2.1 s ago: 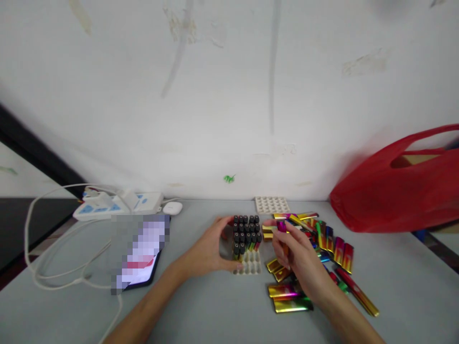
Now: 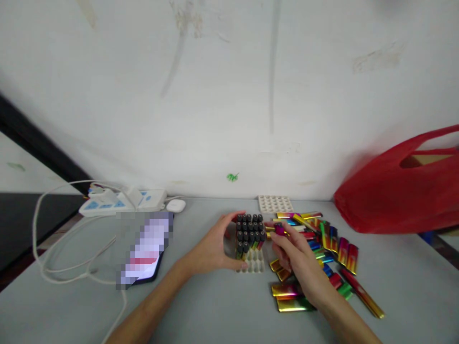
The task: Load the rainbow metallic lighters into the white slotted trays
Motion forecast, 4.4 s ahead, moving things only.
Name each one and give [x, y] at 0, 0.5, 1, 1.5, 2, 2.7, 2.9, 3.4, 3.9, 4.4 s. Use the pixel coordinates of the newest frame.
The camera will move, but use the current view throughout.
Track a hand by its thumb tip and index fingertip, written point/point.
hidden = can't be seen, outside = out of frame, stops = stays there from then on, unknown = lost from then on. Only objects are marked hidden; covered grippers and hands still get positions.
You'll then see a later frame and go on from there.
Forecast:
magenta-gold metallic lighter: [280, 235] [284, 243] [281, 247] [280, 247] [279, 248] [281, 240] [281, 238] [269, 244] [254, 257] [252, 247]
right hand: [270, 229]/[266, 228] [279, 224]/[285, 254] [274, 233]/[282, 260] [274, 228]/[282, 260] [272, 233]/[283, 260] unknown

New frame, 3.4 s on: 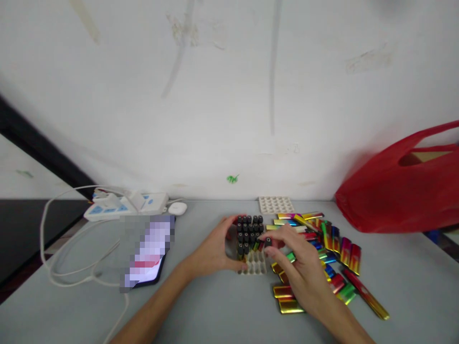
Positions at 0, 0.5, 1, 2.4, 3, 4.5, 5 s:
magenta-gold metallic lighter: [270, 245] [255, 258] [253, 247] stops
magenta-gold metallic lighter: hidden hidden hidden [278, 230] [281, 220] [292, 231] [287, 239]
left hand: [250, 273]/[247, 218] [251, 273]/[247, 218] [250, 272]/[246, 218] [249, 271]/[246, 217] [251, 272]/[246, 218] [249, 289]/[240, 209] [250, 285]/[239, 208]
right hand: [267, 246]/[261, 242] [255, 268]/[247, 256] [261, 249]/[256, 240] [272, 233]/[273, 233] [287, 216]/[289, 220] [292, 215]/[289, 242] [284, 221]/[287, 252]

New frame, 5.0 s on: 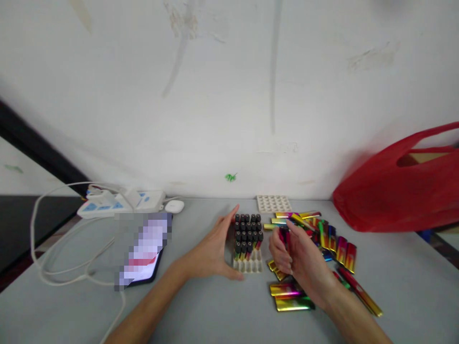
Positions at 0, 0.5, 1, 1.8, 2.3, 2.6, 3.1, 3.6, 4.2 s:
magenta-gold metallic lighter: [285, 238] [286, 237] [284, 241] [278, 243] [279, 243] [278, 244] [278, 246] stops
right hand: [282, 220]/[284, 251] [282, 221]/[286, 250] [280, 224]/[286, 255] [277, 225]/[276, 258] [280, 222]/[277, 257] [277, 224]/[280, 257] [274, 227]/[280, 260] [271, 231]/[280, 262] [271, 230]/[281, 261]

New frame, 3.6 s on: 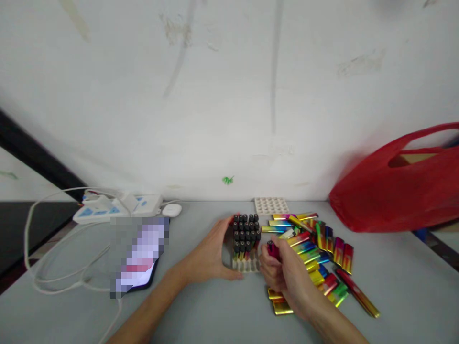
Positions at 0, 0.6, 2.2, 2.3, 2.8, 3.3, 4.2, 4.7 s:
magenta-gold metallic lighter: [274, 251] [273, 250] hidden [277, 237] [258, 249] [254, 250] stops

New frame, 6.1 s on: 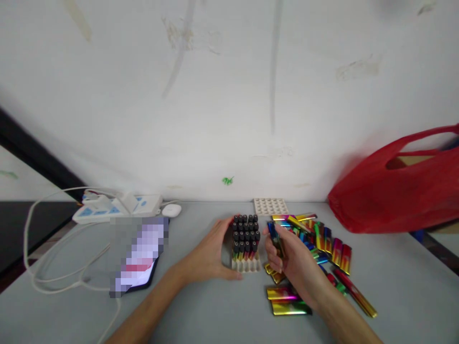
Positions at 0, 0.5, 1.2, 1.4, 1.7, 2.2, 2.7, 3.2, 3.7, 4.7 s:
blue-gold metallic lighter: [275, 237] [283, 239] [276, 246] [276, 245] [277, 246] [279, 243] [280, 244] [278, 245] [277, 244] [266, 244]
right hand: [275, 224]/[265, 235] [279, 221]/[284, 254] [269, 231]/[277, 259] [269, 230]/[276, 259] [270, 230]/[277, 259] [273, 228]/[279, 258] [272, 228]/[279, 257] [272, 231]/[278, 257] [273, 227]/[275, 256] [260, 248]/[260, 240]

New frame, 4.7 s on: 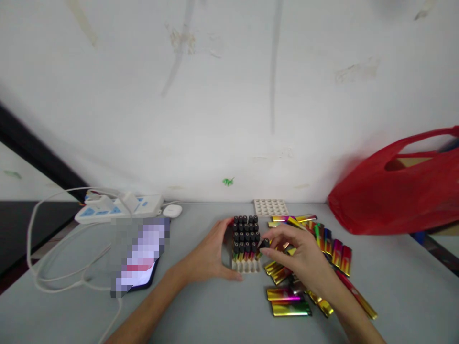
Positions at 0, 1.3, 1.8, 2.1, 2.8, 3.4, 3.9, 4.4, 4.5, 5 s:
blue-gold metallic lighter: [266, 245] [259, 251] [259, 251] [259, 251] [259, 251] [259, 251] [259, 250] [260, 246] stops
left hand: [243, 284]/[238, 219] [244, 285]/[238, 219] [244, 284]/[238, 219] [244, 285]/[238, 219] [244, 285]/[238, 218] [244, 284]/[236, 213] [245, 282]/[235, 210] [246, 274]/[234, 209] stops
right hand: [260, 248]/[261, 240] [273, 241]/[282, 229] [268, 249]/[280, 235] [267, 247]/[275, 226] [280, 222]/[279, 218] [277, 225]/[282, 234] [272, 228]/[271, 230] [275, 227]/[271, 231] [277, 225]/[272, 240] [279, 222]/[281, 252]

